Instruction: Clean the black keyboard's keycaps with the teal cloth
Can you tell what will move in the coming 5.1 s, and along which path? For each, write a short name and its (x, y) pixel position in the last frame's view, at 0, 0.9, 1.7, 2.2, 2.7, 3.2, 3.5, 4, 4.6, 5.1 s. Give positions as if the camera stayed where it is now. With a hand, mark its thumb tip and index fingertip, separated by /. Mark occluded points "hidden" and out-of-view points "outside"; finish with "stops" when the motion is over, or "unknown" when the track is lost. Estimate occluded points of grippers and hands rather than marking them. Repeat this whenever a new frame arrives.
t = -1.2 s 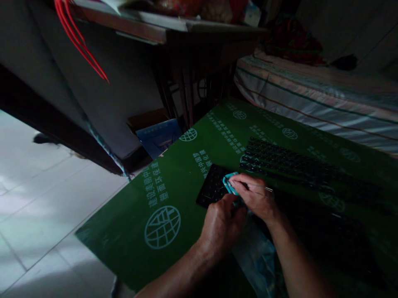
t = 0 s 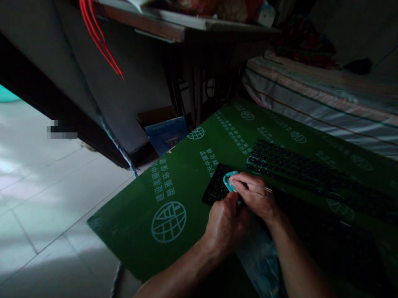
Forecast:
teal striped cloth: (251, 228) (251, 231) (249, 228) (249, 229) (253, 232) (258, 240) (260, 241) (261, 243) (259, 219) (259, 218)
metal tweezers: (256, 187) (255, 187) (250, 183) (250, 183) (255, 183) (268, 194) (268, 195) (268, 194) (271, 195) (271, 194)
left hand: (244, 210)/(243, 211) (244, 211)/(244, 208) (240, 209)/(240, 208) (240, 208)/(240, 206) (246, 212)/(246, 210) (254, 222)/(252, 218) (255, 223)/(251, 221) (256, 225)/(252, 220) stops
right hand: (234, 180)/(228, 186) (233, 182)/(226, 184) (228, 178)/(222, 181) (227, 179)/(221, 180) (232, 180)/(227, 181) (242, 185)/(238, 186) (243, 187)/(238, 187) (243, 186)/(237, 188) (248, 186)/(242, 186) (248, 184)/(243, 185)

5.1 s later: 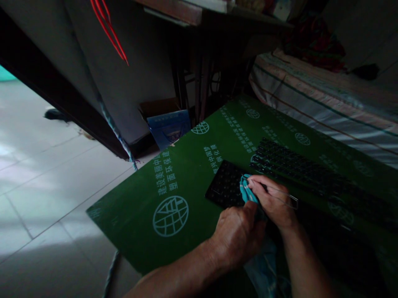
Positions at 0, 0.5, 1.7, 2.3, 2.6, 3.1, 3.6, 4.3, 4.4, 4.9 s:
metal tweezers: (276, 194) (283, 193) (287, 192) (297, 191) (290, 192) (286, 192) stops
left hand: (261, 226)/(256, 221) (264, 232)/(258, 228) (264, 232)/(259, 228) (263, 233)/(257, 231) (263, 233)/(258, 230) (265, 233)/(257, 230) (265, 233)/(259, 232) (266, 237)/(258, 234) (266, 237)/(258, 234) (266, 240)/(258, 238)
right hand: (253, 182)/(247, 183) (257, 186)/(251, 188) (260, 184)/(255, 185) (269, 181)/(264, 183) (262, 184)/(258, 185) (259, 183)/(254, 185) stops

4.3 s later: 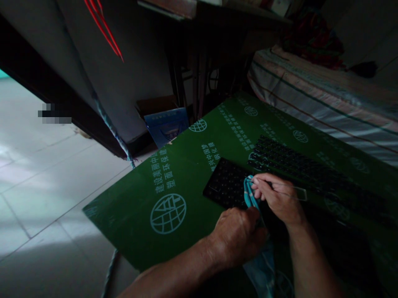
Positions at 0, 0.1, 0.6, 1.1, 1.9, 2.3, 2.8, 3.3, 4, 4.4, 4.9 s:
metal tweezers: (282, 188) (282, 188) (283, 188) (286, 189) (280, 191) (281, 191) (285, 189) (285, 190) (280, 206) (281, 209) (285, 210)
right hand: (256, 179)/(251, 183) (255, 181)/(251, 184) (256, 181)/(251, 183) (259, 182)/(255, 186) (258, 186)/(251, 191) (259, 188)/(252, 192) (258, 184)/(254, 187) (262, 183)/(257, 188) (260, 194)/(251, 196) (261, 196)/(253, 199) (262, 197)/(254, 198)

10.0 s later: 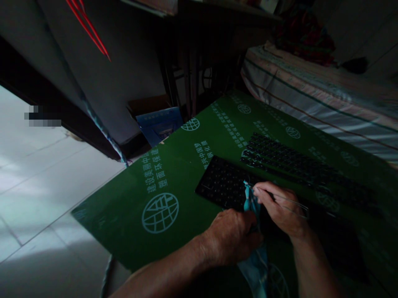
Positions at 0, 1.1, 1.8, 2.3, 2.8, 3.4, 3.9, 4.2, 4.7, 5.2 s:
metal tweezers: (281, 199) (281, 200) (280, 200) (281, 200) (281, 201) (280, 200) (280, 199) (282, 198) (281, 198) (290, 198)
left hand: (258, 239)/(251, 239) (258, 240)/(250, 238) (259, 240)/(251, 238) (258, 239)/(251, 238) (258, 240)/(251, 239) (259, 240)/(251, 238) (258, 240)/(251, 237) (258, 239)/(251, 237) (258, 240)/(251, 238) (265, 245)/(258, 246)

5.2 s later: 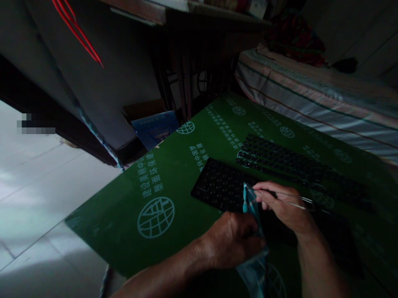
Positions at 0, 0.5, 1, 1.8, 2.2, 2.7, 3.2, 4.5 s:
teal striped cloth: (259, 226) (261, 227) (261, 227) (264, 226) (266, 228) (268, 228) (263, 229) (259, 230)
metal tweezers: (284, 197) (292, 195) (285, 195) (284, 192) (282, 192) (299, 191) (309, 191) (281, 192)
left hand: (260, 246)/(254, 247) (260, 245)/(254, 246) (260, 240)/(256, 241) (267, 236)/(260, 241) (279, 244)/(264, 247) (276, 239)/(262, 245) (262, 234)/(256, 225) (252, 220)/(250, 226)
right hand: (257, 191)/(252, 191) (265, 189)/(260, 188) (258, 188)/(254, 187) (259, 185)/(254, 185) (257, 186)/(252, 187) (272, 184)/(265, 186) (280, 185)/(275, 191) (257, 186)/(252, 188)

